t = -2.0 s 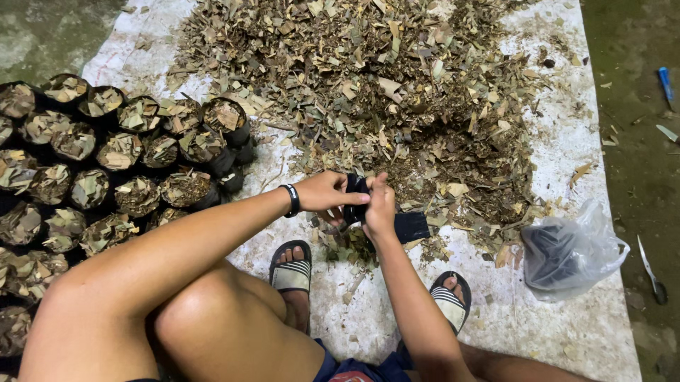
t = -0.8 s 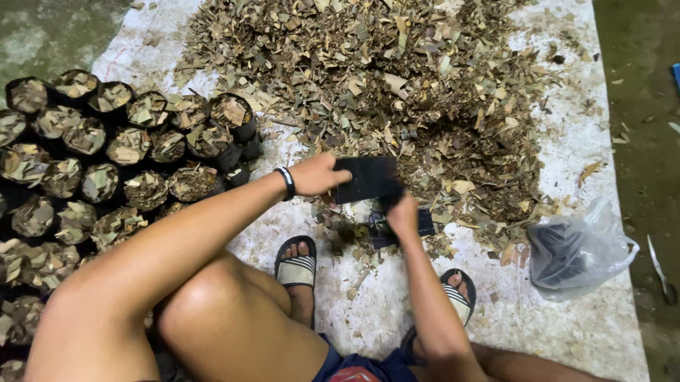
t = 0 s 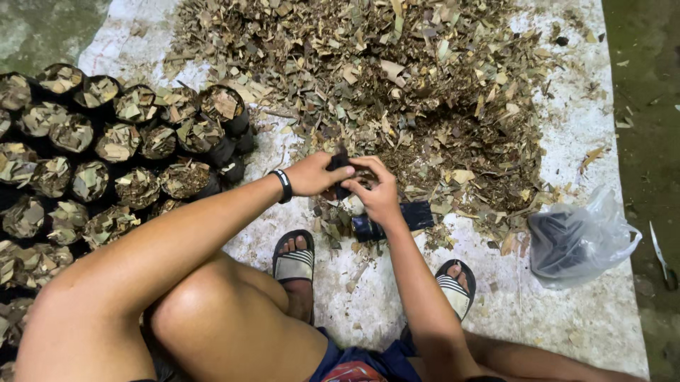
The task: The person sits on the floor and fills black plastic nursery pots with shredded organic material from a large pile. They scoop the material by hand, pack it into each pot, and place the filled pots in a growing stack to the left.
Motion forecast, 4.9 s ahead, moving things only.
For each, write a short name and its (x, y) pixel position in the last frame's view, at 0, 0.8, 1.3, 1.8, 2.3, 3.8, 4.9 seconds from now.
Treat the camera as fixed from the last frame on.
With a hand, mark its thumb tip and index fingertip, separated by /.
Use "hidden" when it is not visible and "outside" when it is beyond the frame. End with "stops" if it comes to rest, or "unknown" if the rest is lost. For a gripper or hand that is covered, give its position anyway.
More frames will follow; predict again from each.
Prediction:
bundle of folded black nursery bags: (340, 173) (341, 178) (348, 194) (341, 200) (341, 178) (349, 194) (337, 192)
flat black nursery bag: hidden hidden (362, 191) (381, 212) (386, 223) (386, 223) hidden
left hand: (351, 172)/(347, 180) (341, 178)/(331, 182) (350, 195)/(341, 195) (340, 199)/(328, 208) (341, 181)/(331, 186) (350, 188)/(339, 203) (341, 193)/(328, 194)
right hand: (346, 185)/(350, 167) (355, 175)/(356, 175) (371, 163)/(366, 177) (403, 185)/(401, 192) (354, 187)/(356, 178) (361, 170)/(360, 182) (407, 199)/(412, 198)

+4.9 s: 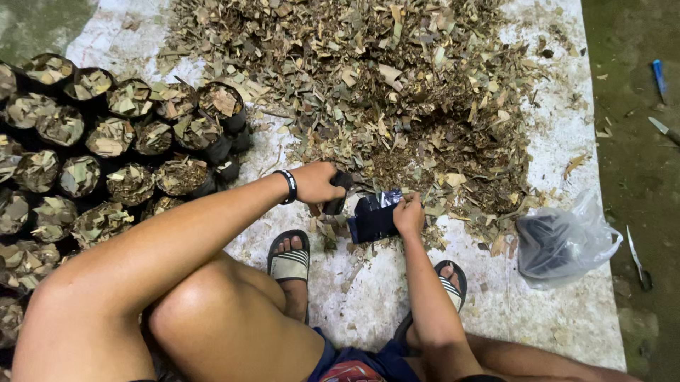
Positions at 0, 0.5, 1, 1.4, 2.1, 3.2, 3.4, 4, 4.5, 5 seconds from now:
bundle of folded black nursery bags: (338, 192) (344, 178) (342, 179) (342, 181) (339, 203) (342, 178) (340, 173) (351, 161) (349, 156) (357, 162)
flat black nursery bag: hidden hidden hidden hidden (369, 203) (383, 221) stops
left hand: (342, 193)/(328, 194) (345, 180)/(327, 183) (345, 178)/(336, 185) (347, 183)/(337, 187) (344, 203)/(328, 203) (337, 176)/(333, 180) (339, 160)/(337, 171) (337, 173)/(355, 132) (336, 167)/(348, 132) (349, 163)/(353, 158)
right hand: (403, 200)/(407, 200) (363, 178)/(365, 169) (353, 177)/(354, 177) (350, 172)/(354, 175) (388, 192)/(387, 198) (365, 177)/(367, 171) (363, 176)/(367, 173) (377, 169)/(374, 164) (366, 174)/(369, 174) (367, 172)/(372, 162)

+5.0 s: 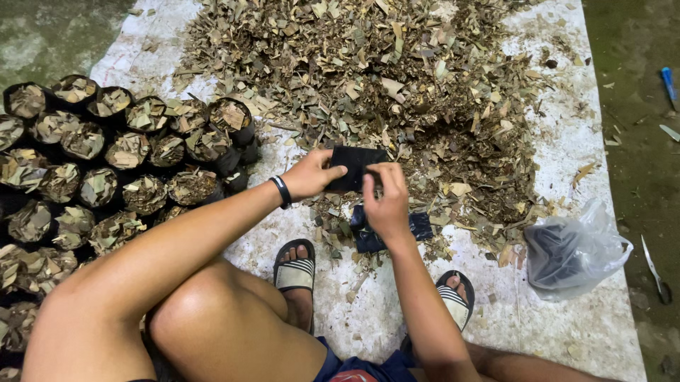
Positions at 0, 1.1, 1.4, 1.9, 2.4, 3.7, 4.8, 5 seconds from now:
bundle of folded black nursery bags: (355, 169) (351, 175) (352, 176) (345, 191) (350, 212) (346, 183) (333, 167) (335, 163)
flat black nursery bag: hidden hidden hidden hidden (362, 207) (373, 222) stops
left hand: (347, 170)/(352, 165) (353, 173)/(353, 171) (347, 174)/(349, 167) (349, 187)/(337, 184) (347, 214)/(341, 213) (340, 181)/(340, 170) (341, 176)/(345, 172) (343, 177)/(343, 166)
right hand: (363, 178)/(368, 169) (353, 182)/(363, 164) (362, 181)/(361, 174) (361, 180)/(362, 182) (377, 176)/(374, 193) (395, 177)/(393, 176) (352, 184)/(356, 178) (353, 180)/(355, 175)

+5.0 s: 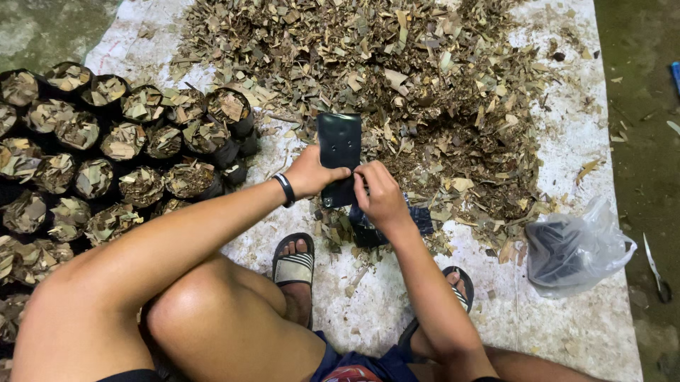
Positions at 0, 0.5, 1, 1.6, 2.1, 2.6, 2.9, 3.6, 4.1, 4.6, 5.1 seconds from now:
bundle of folded black nursery bags: (339, 159) (339, 156) (339, 162) (349, 166) (343, 175) (330, 192) (338, 187) (349, 174) (348, 188) (352, 187) (353, 184)
left hand: (347, 173)/(347, 162) (349, 171)/(344, 163) (350, 174)/(346, 162) (355, 181)/(354, 160) (352, 174)/(353, 166) (340, 188)/(334, 183) (348, 185)/(343, 179) (346, 179)/(351, 168) (347, 181)/(345, 181) (348, 179)/(354, 176) (349, 176)/(350, 174)
right hand: (357, 176)/(360, 172) (354, 175)/(360, 179) (360, 175)/(364, 177) (376, 166)/(374, 156) (360, 172)/(361, 163) (342, 189)/(350, 186) (368, 172)/(368, 169) (352, 176)/(355, 167) (350, 179)/(359, 178) (358, 175)/(363, 175) (358, 171)/(365, 174)

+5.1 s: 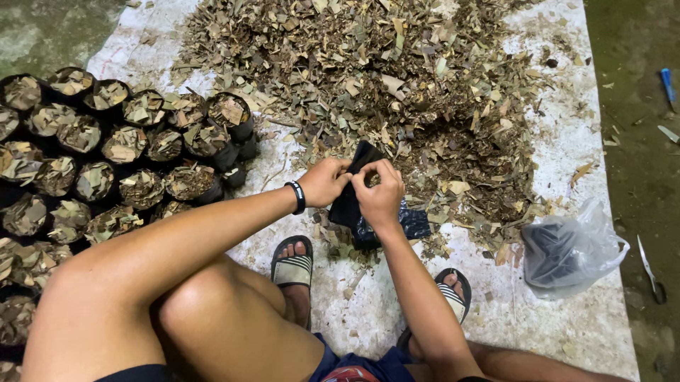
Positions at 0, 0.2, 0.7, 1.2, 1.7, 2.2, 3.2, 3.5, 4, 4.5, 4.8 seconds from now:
bundle of folded black nursery bags: (353, 185) (350, 185) (348, 181) (349, 156) (345, 162) (357, 160) (367, 169) (353, 157) (350, 175) (356, 185) (351, 189)
left hand: (349, 177)/(350, 175) (350, 175)/(350, 173) (352, 170)/(359, 164) (348, 170)/(351, 162) (349, 169)/(348, 166) (353, 162)/(349, 150) (344, 166)/(331, 151) (344, 165)/(341, 151) (350, 173)/(348, 167) (357, 180)/(343, 182) (354, 186)/(350, 190)
right hand: (357, 172)/(365, 175) (357, 172)/(364, 175) (356, 175)/(360, 171) (356, 175)/(360, 167) (347, 181)/(353, 185) (389, 155)/(385, 155) (372, 172)/(377, 162) (351, 178)/(388, 160) (363, 171)/(359, 172) (365, 173)/(364, 179) (387, 171)/(382, 184)

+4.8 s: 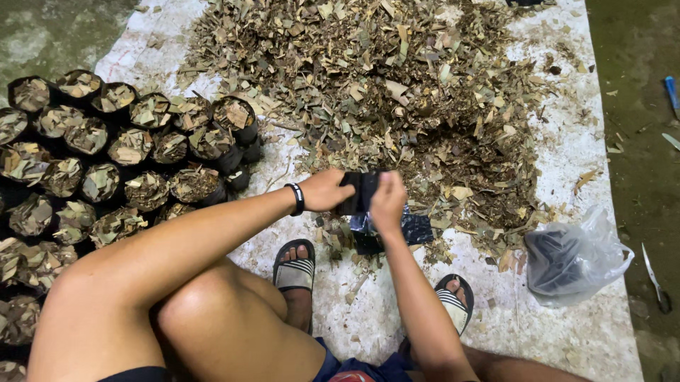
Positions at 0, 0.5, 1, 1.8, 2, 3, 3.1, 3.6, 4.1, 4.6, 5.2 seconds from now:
bundle of folded black nursery bags: (352, 192) (358, 185) (350, 176) (355, 184) (356, 187) (345, 191) (339, 184) (341, 180) (349, 189) (349, 193) (346, 177)
flat black nursery bag: (369, 192) (385, 224) (391, 227) (391, 227) (391, 227) hidden hidden hidden hidden hidden hidden
flat black nursery bag: hidden hidden hidden hidden (372, 186) (388, 224) (388, 224) (388, 224) (388, 224) hidden hidden
flat black nursery bag: hidden hidden hidden hidden hidden hidden hidden hidden (363, 185) (378, 219) (394, 221)
left hand: (354, 190)/(350, 194) (353, 184)/(351, 177) (358, 176)/(351, 168) (355, 185)/(347, 176) (357, 186)/(343, 177) (340, 188)/(325, 187) (339, 183)/(326, 184) (347, 180)/(338, 170) (345, 192)/(342, 190) (344, 198)/(341, 195) (349, 179)/(332, 175)
right hand: (387, 175)/(383, 187) (414, 204)/(435, 191) (349, 186)/(360, 171) (357, 180)/(365, 180) (382, 166)/(383, 175) (403, 178)/(403, 178) (378, 174)/(375, 175) (357, 176)/(353, 176) (368, 171)/(368, 179) (406, 207)/(411, 203) (345, 187)/(356, 178)

